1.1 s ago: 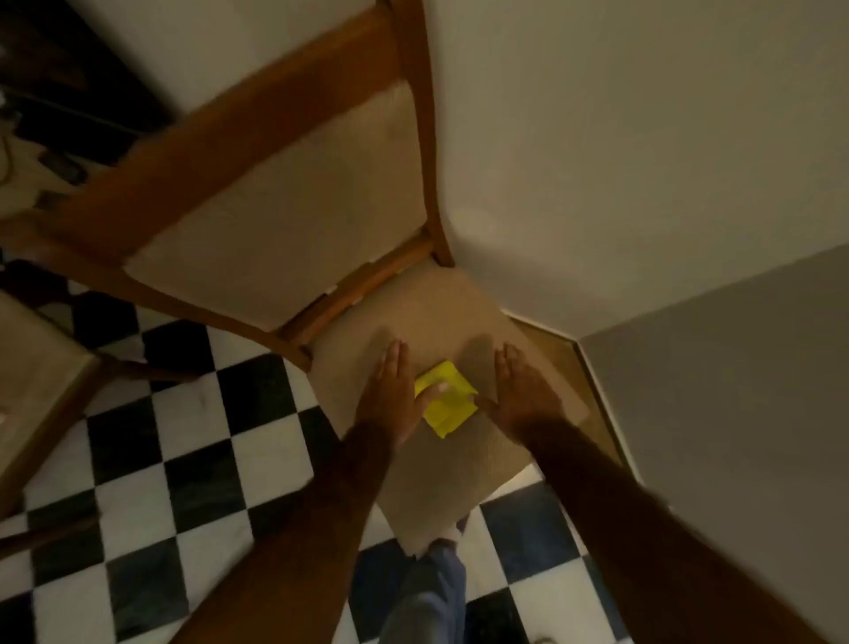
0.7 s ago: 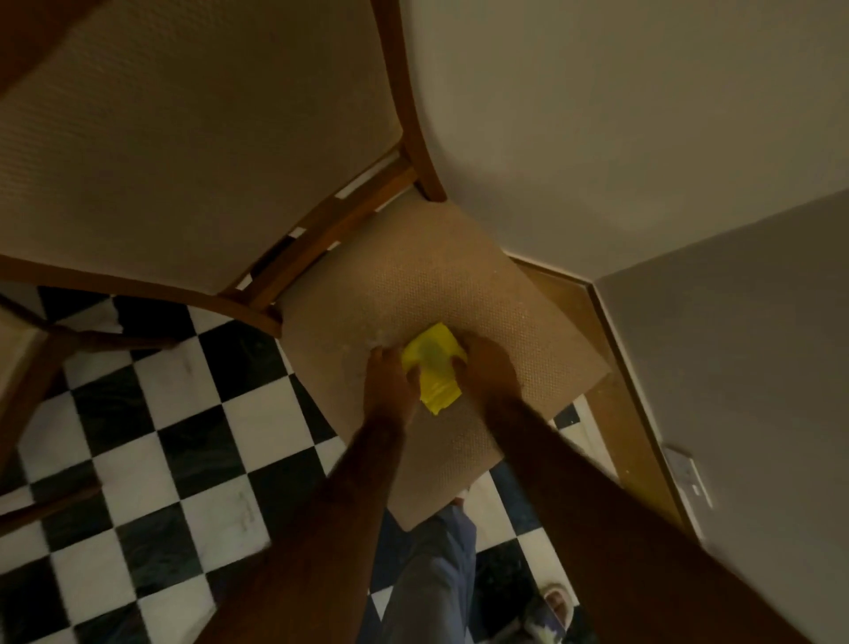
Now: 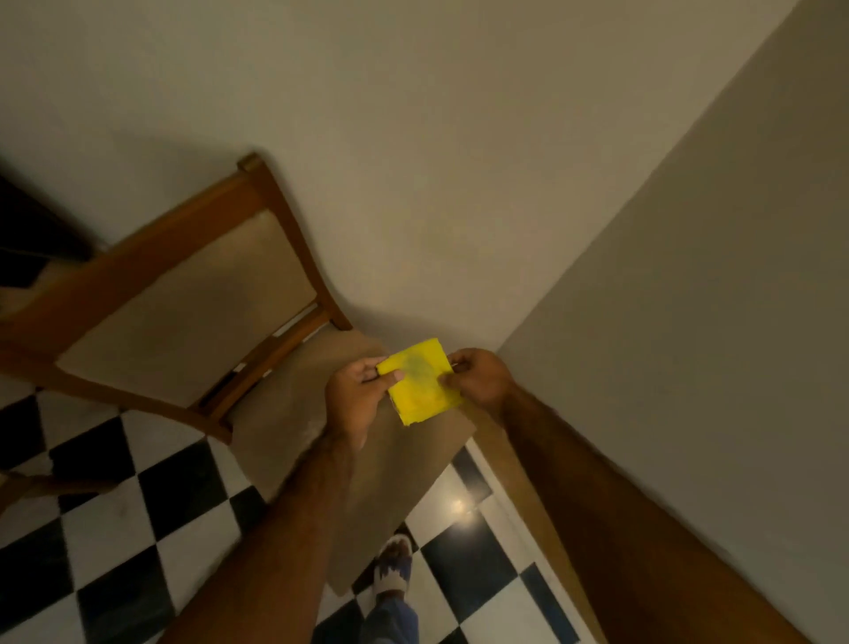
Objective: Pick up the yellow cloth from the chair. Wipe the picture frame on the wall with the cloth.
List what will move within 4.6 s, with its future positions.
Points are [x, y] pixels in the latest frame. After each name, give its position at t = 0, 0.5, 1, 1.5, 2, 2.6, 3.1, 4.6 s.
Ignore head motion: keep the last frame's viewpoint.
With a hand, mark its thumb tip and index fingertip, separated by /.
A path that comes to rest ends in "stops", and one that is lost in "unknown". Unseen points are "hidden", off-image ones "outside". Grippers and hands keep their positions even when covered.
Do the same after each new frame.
folded yellow cloth: [419, 381] [638, 270] hidden hidden hidden hidden hidden hidden
left hand: [405, 376]/[393, 366] [601, 252]/[578, 222] unknown
right hand: [449, 382]/[449, 371] [660, 292]/[665, 270] unknown

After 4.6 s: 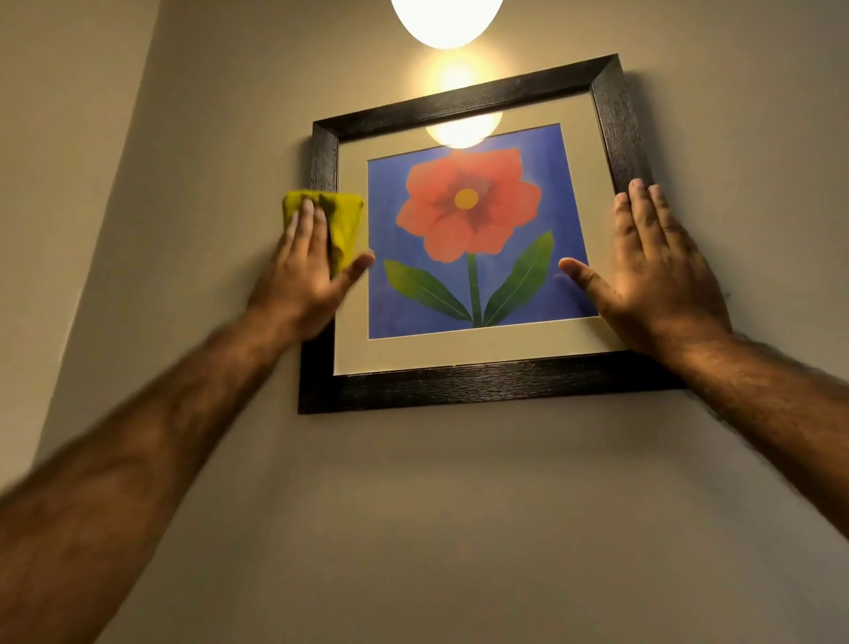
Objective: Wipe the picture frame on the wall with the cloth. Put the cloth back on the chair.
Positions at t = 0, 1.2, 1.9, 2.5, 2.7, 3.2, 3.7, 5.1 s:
folded yellow cloth: [325, 230] [323, 237] [321, 297] [302, 321] [266, 341] [57, 485] outside hidden
left hand: [366, 248]/[312, 205] [366, 256]/[311, 213] [322, 289]/[313, 271] [288, 306]/[276, 293] [243, 328]/[233, 317] [17, 477]/[11, 458] outside unknown
right hand: [571, 261]/[635, 192] [570, 260]/[634, 192] [570, 260]/[634, 193] [580, 253]/[630, 198] [515, 273]/[536, 215] [30, 511]/[85, 485] outside unknown

